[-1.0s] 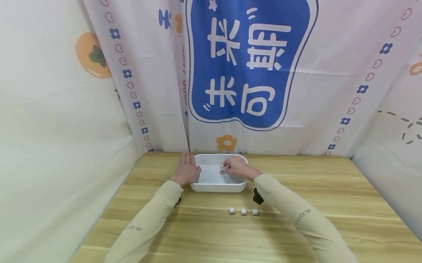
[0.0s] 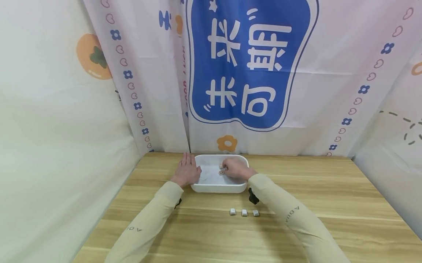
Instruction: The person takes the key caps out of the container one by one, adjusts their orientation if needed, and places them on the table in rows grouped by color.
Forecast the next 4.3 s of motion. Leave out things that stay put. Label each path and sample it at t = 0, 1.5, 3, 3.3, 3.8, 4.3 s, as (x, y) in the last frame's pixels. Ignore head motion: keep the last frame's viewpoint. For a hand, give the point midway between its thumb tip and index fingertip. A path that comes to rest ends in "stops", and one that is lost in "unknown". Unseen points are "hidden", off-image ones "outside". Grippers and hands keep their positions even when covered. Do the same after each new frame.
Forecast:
white keycap: hidden (230, 164) (238, 169) (242, 171) (246, 175) (252, 179)
right hand: (218, 170) (221, 166) (232, 171) (236, 173) (240, 176) (244, 179)

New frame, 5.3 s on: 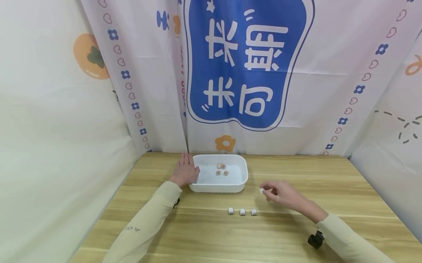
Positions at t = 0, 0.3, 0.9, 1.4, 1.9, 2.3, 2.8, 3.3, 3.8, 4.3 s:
white keycap: (262, 191) (264, 195) (266, 202) (266, 211) stops
right hand: (254, 190) (257, 195) (260, 203) (259, 211) (260, 211) (259, 201) (249, 189) (237, 176) (226, 171) (221, 168)

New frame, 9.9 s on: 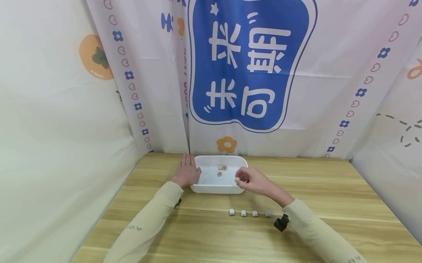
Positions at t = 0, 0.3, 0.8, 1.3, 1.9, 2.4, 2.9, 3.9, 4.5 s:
orange patterned keycap: (237, 180) (239, 183) (238, 190) (236, 204) (234, 212) (233, 220) (232, 223) stops
right hand: (230, 181) (231, 184) (231, 192) (230, 205) (229, 214) (227, 221) (226, 224) (225, 216) (224, 197)

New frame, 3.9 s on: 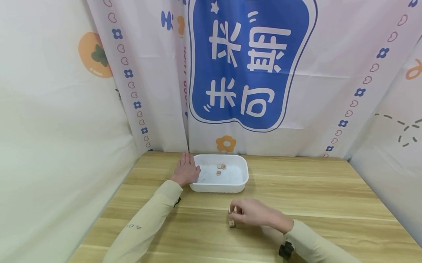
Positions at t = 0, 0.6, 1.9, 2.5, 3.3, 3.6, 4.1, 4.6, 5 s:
right hand: (224, 214) (224, 196) (216, 171) (213, 170) stops

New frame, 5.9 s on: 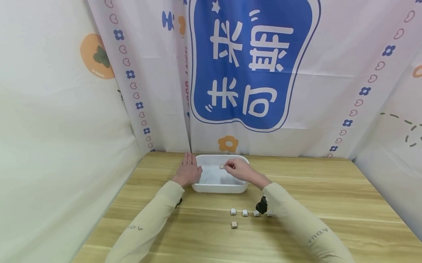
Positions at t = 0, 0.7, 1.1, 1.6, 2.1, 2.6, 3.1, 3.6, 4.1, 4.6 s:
orange patterned keycap: (226, 167) (234, 174) (236, 177) (240, 183) (246, 189) (248, 201) (248, 210) (246, 218) (246, 223) (245, 224)
right hand: (219, 168) (226, 175) (228, 179) (232, 185) (237, 192) (238, 204) (240, 213) (239, 219) (238, 226) (237, 227)

